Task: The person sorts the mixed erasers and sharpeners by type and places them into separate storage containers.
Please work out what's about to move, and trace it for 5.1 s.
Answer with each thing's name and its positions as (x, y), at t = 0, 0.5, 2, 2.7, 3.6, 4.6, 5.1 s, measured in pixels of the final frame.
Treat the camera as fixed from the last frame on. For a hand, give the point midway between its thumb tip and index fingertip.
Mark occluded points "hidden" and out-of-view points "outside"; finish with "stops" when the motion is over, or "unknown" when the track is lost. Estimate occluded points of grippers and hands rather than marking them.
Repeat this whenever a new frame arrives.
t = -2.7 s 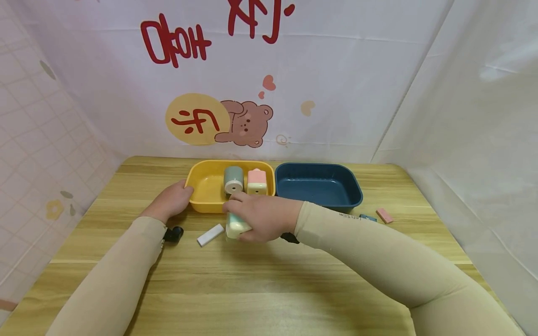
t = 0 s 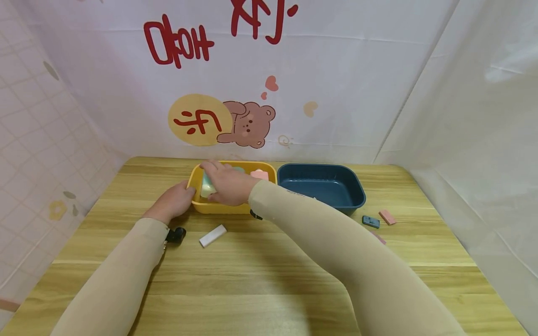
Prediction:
right hand: (202, 182) (204, 184) (205, 189) (203, 189) (206, 189) (287, 151) (334, 155)

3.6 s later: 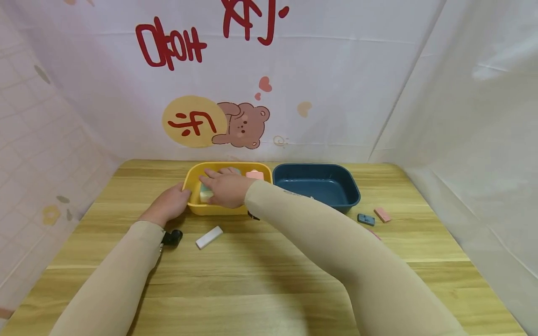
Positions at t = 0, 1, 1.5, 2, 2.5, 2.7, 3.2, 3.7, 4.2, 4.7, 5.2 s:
white eraser: (209, 237) (209, 237) (209, 237) (209, 237) (209, 237) (209, 237) (209, 237) (209, 237) (210, 235) (215, 236) (232, 233)
left hand: (189, 188) (189, 189) (190, 190) (190, 190) (190, 189) (189, 186) (182, 187) (191, 235) (215, 244) (218, 241) (234, 238)
right hand: (201, 190) (281, 151) (327, 154) (345, 161) (353, 176) (354, 180) stops

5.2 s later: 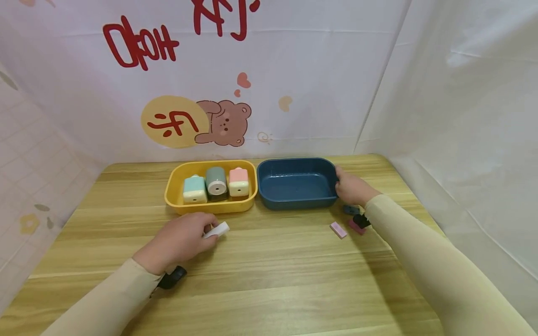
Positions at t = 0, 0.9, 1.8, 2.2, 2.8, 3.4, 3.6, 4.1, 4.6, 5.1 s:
white eraser: (216, 231) (253, 205) (271, 186) (280, 181) (281, 186) (279, 196) stops
left hand: (217, 237) (256, 209) (271, 186) (281, 183) (282, 187) (283, 188) (286, 191) (275, 201) stops
right hand: (338, 174) (339, 183) stops

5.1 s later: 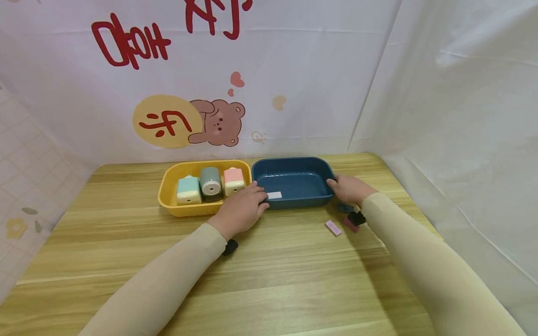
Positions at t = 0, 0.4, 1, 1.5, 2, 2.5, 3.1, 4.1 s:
salmon pink eraser: hidden (363, 203) (358, 202) hidden hidden hidden (357, 184) (308, 180)
right hand: (332, 181) (349, 183) (361, 201) (360, 200) (360, 200) (361, 199) (359, 183) (310, 183)

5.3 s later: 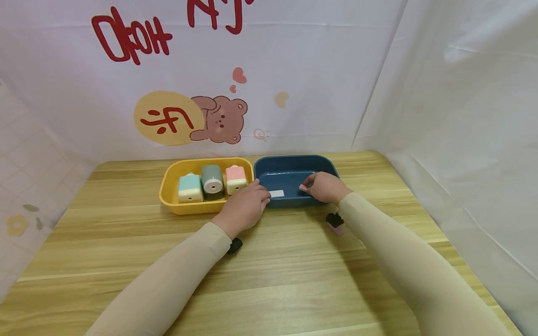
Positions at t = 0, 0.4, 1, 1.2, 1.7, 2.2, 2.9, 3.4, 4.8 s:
salmon pink eraser: (304, 188) (304, 190) (307, 182) (306, 172) (288, 172) (290, 177) stops
right hand: (303, 190) (304, 190) (308, 181) (305, 171) (289, 173) (291, 176) (298, 171) (329, 163) (353, 211)

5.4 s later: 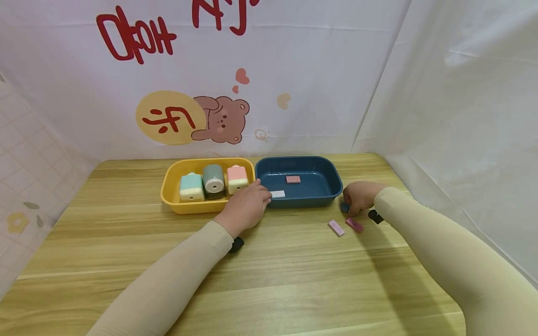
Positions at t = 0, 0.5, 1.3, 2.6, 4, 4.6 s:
blue eraser: (346, 207) (349, 204) (328, 161) (271, 181) stops
right hand: (353, 211) (357, 207) (334, 162) (276, 177) stops

